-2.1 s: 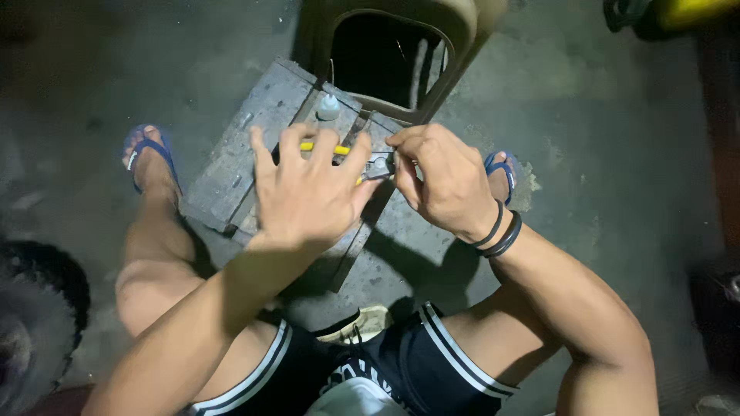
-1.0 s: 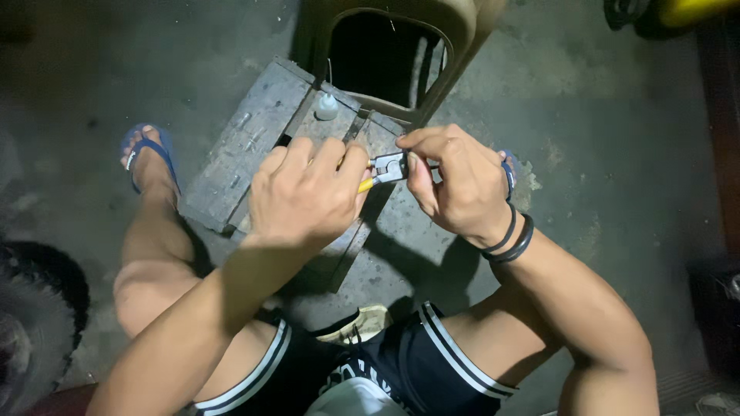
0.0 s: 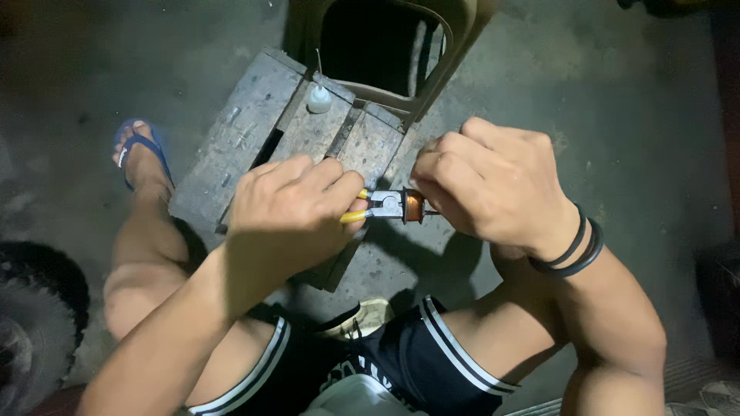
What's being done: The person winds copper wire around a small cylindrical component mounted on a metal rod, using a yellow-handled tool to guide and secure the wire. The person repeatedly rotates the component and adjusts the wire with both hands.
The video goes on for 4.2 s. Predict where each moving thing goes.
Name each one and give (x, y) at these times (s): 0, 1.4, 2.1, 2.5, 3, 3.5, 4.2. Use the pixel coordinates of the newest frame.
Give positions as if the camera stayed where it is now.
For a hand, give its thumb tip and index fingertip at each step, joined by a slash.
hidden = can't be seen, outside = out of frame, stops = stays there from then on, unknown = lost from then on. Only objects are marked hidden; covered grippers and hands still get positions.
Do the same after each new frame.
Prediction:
yellow-handled pliers: (372, 205) (349, 140) (348, 139) (359, 167) (369, 184) (350, 146) (358, 165)
bobbin with copper wire: (413, 206) (390, 130) (388, 131) (400, 157) (412, 182) (393, 138) (400, 158)
left hand: (351, 184)/(334, 203) (332, 138)/(314, 139) (336, 151)/(311, 135) (345, 157)/(319, 166) (313, 169)/(323, 191) (324, 140)/(313, 148) (335, 148)/(315, 170)
right hand: (420, 159)/(432, 170) (396, 162)/(401, 168) (395, 181)/(405, 189) (407, 161)/(415, 164) (414, 127)/(418, 131) (394, 160)/(412, 173) (420, 158)/(429, 176)

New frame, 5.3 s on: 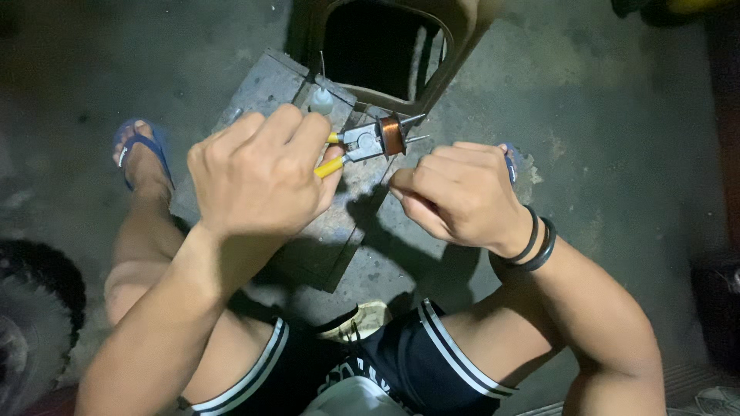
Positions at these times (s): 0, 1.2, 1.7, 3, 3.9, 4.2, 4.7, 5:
yellow-handled pliers: (349, 146) (360, 157) (350, 137) (349, 141) (375, 194) (353, 144) (354, 143) (367, 175)
bobbin with copper wire: (391, 135) (404, 151) (391, 129) (392, 133) (421, 194) (397, 136) (393, 136) (407, 175)
left hand: (337, 147)/(308, 148) (339, 141)/(320, 160) (322, 137)/(307, 144) (316, 146)/(304, 144) (359, 176)/(334, 190) (326, 136)/(313, 146) (337, 139)/(318, 141) (356, 157)/(327, 167)
right hand: (397, 187)/(397, 187) (398, 162)/(405, 170) (421, 169)/(423, 189) (407, 180)/(414, 191) (420, 135)/(420, 145) (396, 167)/(407, 175) (409, 178)/(418, 183) (413, 141)/(425, 156)

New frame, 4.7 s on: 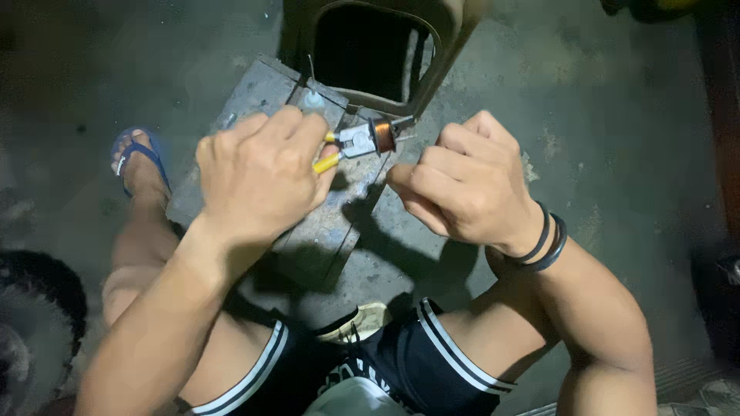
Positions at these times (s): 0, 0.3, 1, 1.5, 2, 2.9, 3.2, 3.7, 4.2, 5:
yellow-handled pliers: (345, 143) (359, 174) (352, 155) (338, 128) (348, 146) (346, 143) (336, 123) (330, 121) (329, 116) (351, 151)
bobbin with copper wire: (383, 135) (398, 173) (396, 147) (377, 114) (388, 139) (389, 138) (376, 114) (372, 111) (369, 106) (390, 148)
left hand: (328, 139)/(309, 142) (346, 156)/(319, 168) (325, 150)/(316, 156) (312, 140)/(302, 133) (328, 144)/(308, 150) (332, 132)/(313, 136) (323, 120)/(301, 119) (320, 120)/(300, 111) (299, 117)/(296, 113) (333, 134)/(313, 146)
right hand: (398, 175)/(407, 180) (400, 139)/(413, 153) (415, 139)/(402, 144) (390, 173)/(395, 177) (412, 164)/(416, 182) (402, 142)/(408, 152) (385, 156)/(389, 158) (382, 166)/(385, 166) (389, 167)/(392, 173) (402, 138)/(459, 189)

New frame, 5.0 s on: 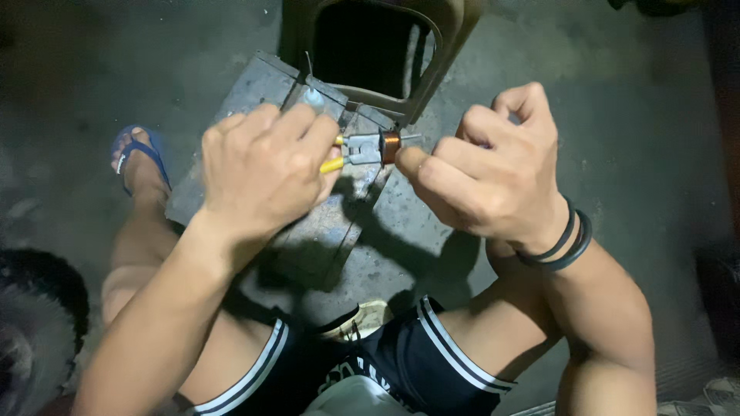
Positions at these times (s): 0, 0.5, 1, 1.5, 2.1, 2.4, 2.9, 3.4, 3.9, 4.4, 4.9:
yellow-handled pliers: (349, 150) (367, 184) (332, 127) (344, 141) (362, 179) (337, 141) (349, 154) (367, 185) (340, 124) (369, 191) (340, 150)
bobbin with copper wire: (390, 147) (412, 186) (375, 116) (386, 133) (408, 177) (382, 131) (388, 147) (411, 184) (378, 114) (409, 185) (384, 139)
left hand: (331, 133)/(311, 145) (323, 167)/(327, 182) (305, 132)/(294, 127) (328, 141)/(305, 142) (339, 156)/(322, 177) (300, 139)/(291, 150) (307, 134)/(303, 160) (342, 164)/(331, 176) (323, 119)/(302, 127) (328, 173)/(325, 194) (301, 152)/(297, 163)
right hand: (401, 137)/(459, 190) (407, 114)/(410, 126) (387, 167)/(390, 171) (399, 183)/(411, 193) (403, 133)/(404, 139) (390, 171)/(395, 173) (400, 163)/(449, 201) (407, 124)/(408, 134) (396, 164)/(405, 173) (409, 129)/(412, 135) (389, 176)/(394, 174)

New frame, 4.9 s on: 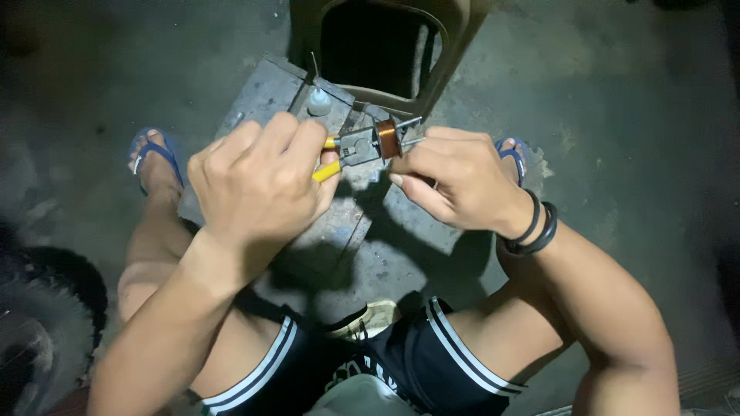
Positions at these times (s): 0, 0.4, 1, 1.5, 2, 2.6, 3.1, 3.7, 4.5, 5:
yellow-handled pliers: (345, 150) (352, 157) (367, 190) (345, 151) (358, 168) (364, 185) (343, 143) (362, 189) (342, 159) (357, 183)
bobbin with copper wire: (388, 139) (393, 147) (410, 187) (389, 141) (399, 162) (408, 183) (382, 131) (404, 186) (384, 148) (400, 177)
left hand: (306, 152)/(302, 163) (304, 153)/(305, 176) (337, 167)/(323, 194) (306, 154)/(300, 165) (327, 164)/(315, 177) (336, 169)/(326, 180) (323, 143)/(305, 143) (327, 166)/(315, 193) (321, 157)/(298, 167) (341, 171)/(317, 183)
right hand: (394, 175)/(399, 174) (415, 170)/(437, 191) (405, 145)/(403, 148) (401, 187)/(410, 191) (410, 161)/(428, 183) (398, 138)/(402, 144) (398, 167)/(424, 187) (407, 130)/(408, 136) (402, 188)/(406, 190) (420, 139)/(410, 139)

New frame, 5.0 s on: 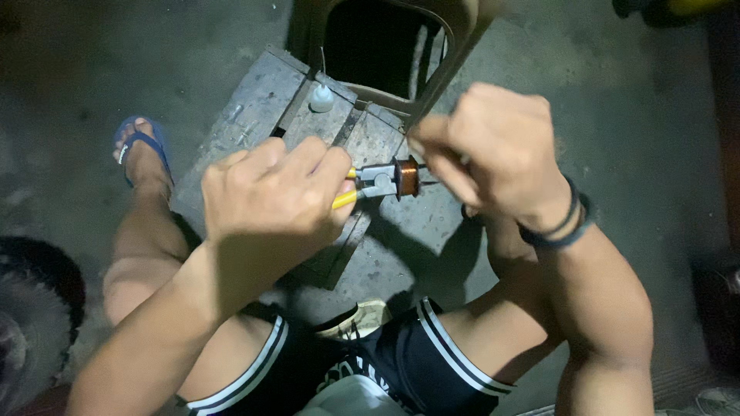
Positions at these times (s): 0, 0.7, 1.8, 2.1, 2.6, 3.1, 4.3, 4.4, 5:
yellow-handled pliers: (362, 183) (339, 138) (374, 179) (390, 217) (388, 215) (386, 214) (350, 101) (354, 114) (392, 191)
bobbin with copper wire: (406, 178) (380, 127) (420, 175) (435, 223) (431, 219) (432, 216) (388, 94) (391, 107) (436, 192)
left hand: (347, 169)/(321, 181) (311, 141)/(295, 146) (351, 159)/(332, 179) (356, 197)/(349, 209) (349, 193)/(342, 212) (340, 195)/(334, 213) (331, 101)/(310, 99) (335, 104)/(314, 109) (324, 168)/(341, 189)
right hand: (432, 140)/(419, 140) (403, 186)/(405, 189) (412, 172)/(428, 183) (432, 120)/(433, 126) (492, 73)/(486, 78) (457, 84)/(454, 95) (430, 172)/(447, 188) (434, 175)/(443, 186) (467, 116)/(465, 127)

